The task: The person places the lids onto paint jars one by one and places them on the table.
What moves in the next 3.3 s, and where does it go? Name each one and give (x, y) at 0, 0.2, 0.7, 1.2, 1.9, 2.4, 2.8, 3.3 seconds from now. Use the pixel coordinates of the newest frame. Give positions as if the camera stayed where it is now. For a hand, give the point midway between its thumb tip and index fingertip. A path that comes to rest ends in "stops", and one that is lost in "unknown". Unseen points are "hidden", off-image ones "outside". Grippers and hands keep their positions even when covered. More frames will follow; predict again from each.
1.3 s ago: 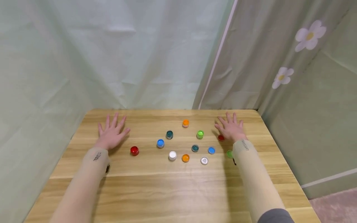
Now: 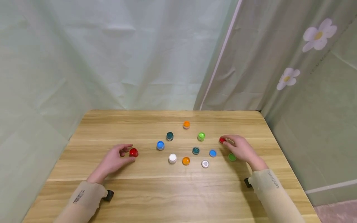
red paint jar: (133, 153) (133, 153) (134, 153) (132, 153) (139, 147) (145, 143) (151, 141) (157, 140)
left hand: (128, 153) (128, 153) (129, 154) (127, 154) (135, 148) (141, 143) (146, 141) (151, 140)

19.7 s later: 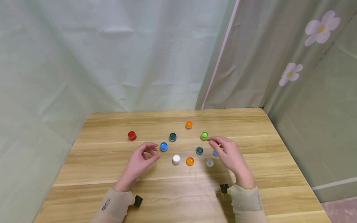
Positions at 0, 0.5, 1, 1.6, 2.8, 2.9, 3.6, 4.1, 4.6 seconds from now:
white paint jar: (176, 159) (176, 159) (176, 159) (175, 159) (174, 153) stops
white jar lid: (210, 163) (210, 163) (210, 163) (210, 163) (209, 163) (210, 163) (205, 150) (192, 149) (189, 147)
left hand: (152, 151) (169, 158) (171, 159) (171, 160) (170, 153) (169, 153) (167, 150) (168, 154) (168, 153)
right hand: (203, 141) (205, 142) (204, 143) (203, 148) (201, 164) (201, 164) (197, 152) (184, 150) (180, 147)

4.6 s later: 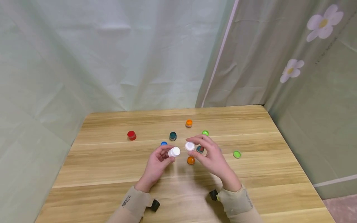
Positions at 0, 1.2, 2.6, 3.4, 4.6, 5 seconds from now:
white jar lid: (190, 146) (182, 153) (181, 156) stops
right hand: (181, 147) (175, 154) (175, 155) (176, 159) stops

